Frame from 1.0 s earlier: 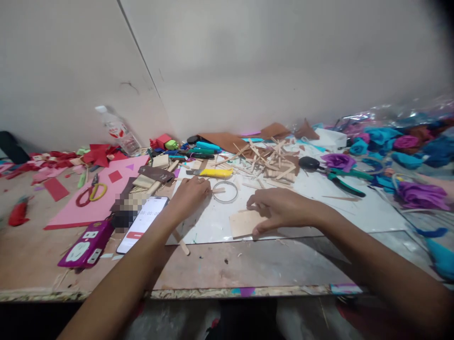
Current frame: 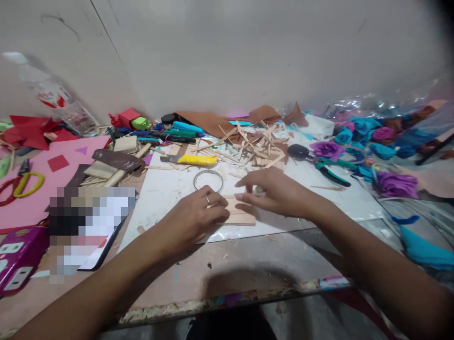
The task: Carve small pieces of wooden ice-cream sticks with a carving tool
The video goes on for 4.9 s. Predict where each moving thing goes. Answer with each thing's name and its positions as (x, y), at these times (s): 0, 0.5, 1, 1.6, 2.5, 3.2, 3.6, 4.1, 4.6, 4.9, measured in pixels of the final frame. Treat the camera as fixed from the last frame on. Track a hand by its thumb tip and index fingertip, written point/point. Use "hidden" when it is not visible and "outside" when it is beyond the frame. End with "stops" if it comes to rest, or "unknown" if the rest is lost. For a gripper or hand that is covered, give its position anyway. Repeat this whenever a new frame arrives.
flat rectangular wooden block: (238, 212) (233, 229) (239, 230) (233, 227) stops
wooden-handled carving tool: (259, 190) (253, 208) (248, 207) (250, 203) (261, 181) (246, 182) (244, 185) (240, 189) (245, 190) (245, 198)
short ice-cream stick piece: (236, 212) (231, 224) (236, 226) (234, 229) (235, 223) stops
left hand: (225, 216)/(226, 221) (221, 214)/(222, 219) (249, 271)/(235, 215) (236, 255)/(235, 210) (242, 241)/(241, 206) (239, 235)/(234, 209) (238, 233)/(237, 208) stops
right hand: (238, 196)/(237, 191) (251, 218)/(245, 224) (239, 218)/(231, 210) (238, 212)/(229, 208) (287, 122)/(273, 179) (258, 137)/(258, 188) (255, 144)/(254, 194) (240, 155)/(253, 199) (224, 168)/(248, 201) (217, 180)/(241, 210)

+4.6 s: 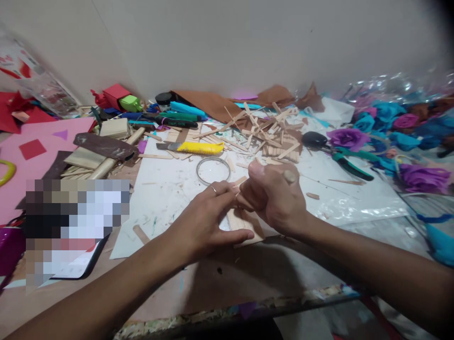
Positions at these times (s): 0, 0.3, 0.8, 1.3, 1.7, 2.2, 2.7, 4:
wooden-handled carving tool: (274, 187) (274, 197) (280, 212) (286, 187) (281, 186) (278, 184) (277, 184) (274, 200)
left hand: (252, 233)/(249, 208) (251, 231)/(249, 206) (249, 231)/(248, 218) (253, 233)/(253, 211) (250, 233)/(252, 211) (252, 234)/(250, 211) (251, 231)/(251, 210) (254, 235)/(250, 214)
right hand: (249, 156)/(273, 200) (236, 173)/(263, 211) (241, 199)/(262, 236) (272, 147)/(293, 199) (261, 156)/(282, 201) (261, 146)/(281, 196) (253, 152)/(275, 196) (243, 165)/(277, 211)

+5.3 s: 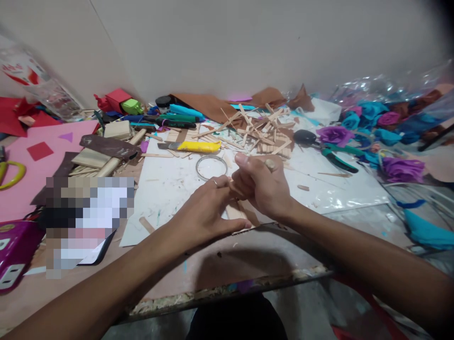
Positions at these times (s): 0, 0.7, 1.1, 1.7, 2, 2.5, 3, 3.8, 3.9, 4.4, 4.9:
wooden-handled carving tool: (264, 174) (265, 175) (266, 175) (259, 173) (257, 177) (275, 172) (266, 175) (264, 181) (262, 179) (265, 180) (313, 136)
left hand: (247, 221)/(246, 204) (250, 221)/(243, 204) (250, 222)/(243, 205) (250, 222)/(249, 207) (247, 221)/(245, 206) (252, 224)/(246, 209) (250, 222)/(249, 204) (247, 220)/(247, 207) (247, 220)/(248, 205) (247, 221)/(248, 205) (250, 221)/(232, 206)
right hand: (232, 152)/(259, 188) (236, 153)/(260, 188) (236, 152)/(261, 188) (227, 157)/(255, 187) (228, 162)/(253, 192) (248, 144)/(275, 184) (236, 155)/(261, 187) (232, 164)/(258, 197) (233, 161)/(259, 194) (237, 159)/(260, 196) (308, 95)/(306, 147)

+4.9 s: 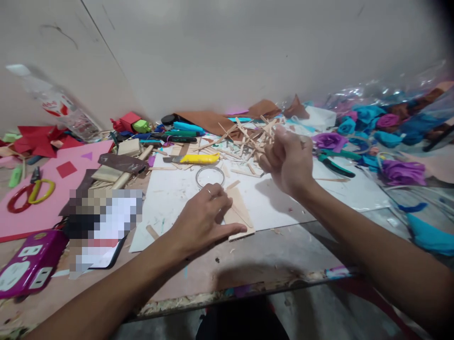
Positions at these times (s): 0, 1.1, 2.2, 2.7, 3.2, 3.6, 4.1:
wooden-handled carving tool: (291, 150) (262, 180) (254, 184) (251, 184) (253, 179) (252, 179) (248, 182)
left hand: (245, 228)/(229, 213) (232, 213)/(237, 215) (234, 217)/(234, 225) (233, 217)/(236, 223) (232, 216)/(240, 218) (233, 215)/(239, 221) (233, 216)/(237, 223)
right hand: (278, 119)/(289, 159) (260, 149)/(269, 186) (252, 150)/(261, 190) (246, 145)/(256, 184) (250, 137)/(256, 170) (248, 136)/(255, 171) (240, 136)/(251, 173)

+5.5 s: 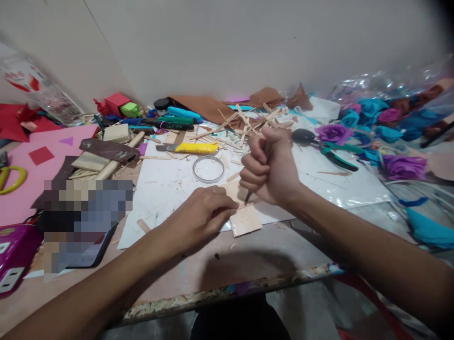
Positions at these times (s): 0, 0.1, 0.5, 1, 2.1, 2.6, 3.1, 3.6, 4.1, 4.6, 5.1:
wooden-handled carving tool: (260, 170) (257, 172) (256, 173) (258, 171) (245, 176) (252, 172) (257, 175) (247, 176) (254, 174) (273, 168) (272, 169)
short ice-cream stick piece: (244, 205) (245, 204) (245, 205) (245, 205) (244, 206) (245, 206) (247, 206) (246, 206) (247, 206) (254, 206) (249, 221)
right hand: (260, 116)/(271, 157) (253, 124)/(264, 165) (254, 121)/(261, 169) (253, 122)/(262, 168) (226, 144)/(247, 173) (243, 123)/(258, 166) (247, 131)/(261, 173) (227, 136)/(249, 171) (242, 134)/(259, 174) (276, 115)/(283, 173) (270, 120)/(280, 174)

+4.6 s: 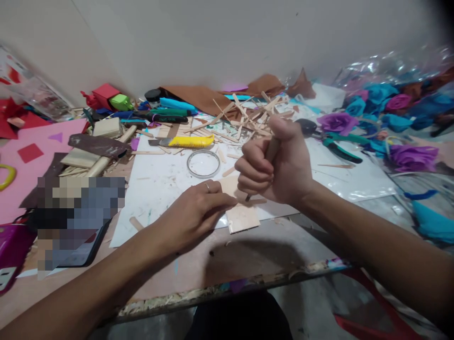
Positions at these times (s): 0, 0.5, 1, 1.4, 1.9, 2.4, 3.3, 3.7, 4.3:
wooden-handled carving tool: (265, 162) (265, 164) (269, 156) (264, 163) (265, 171) (264, 176) (257, 183) (296, 162) (261, 180)
short ice-cream stick piece: (249, 202) (243, 219) (246, 214) stops
left hand: (224, 206)/(240, 206) (232, 210)/(237, 208) (242, 263)/(254, 208) (243, 259)/(255, 214) (246, 262)/(256, 215) (246, 262)/(256, 217) (248, 262)/(253, 220) (249, 256)/(255, 218) (249, 258)/(256, 217)
right hand: (266, 101)/(277, 168) (261, 108)/(274, 169) (268, 97)/(281, 162) (263, 107)/(276, 168) (257, 131)/(275, 181) (256, 141)/(273, 186) (243, 161)/(260, 192) (286, 123)/(301, 180) (255, 148)/(271, 191)

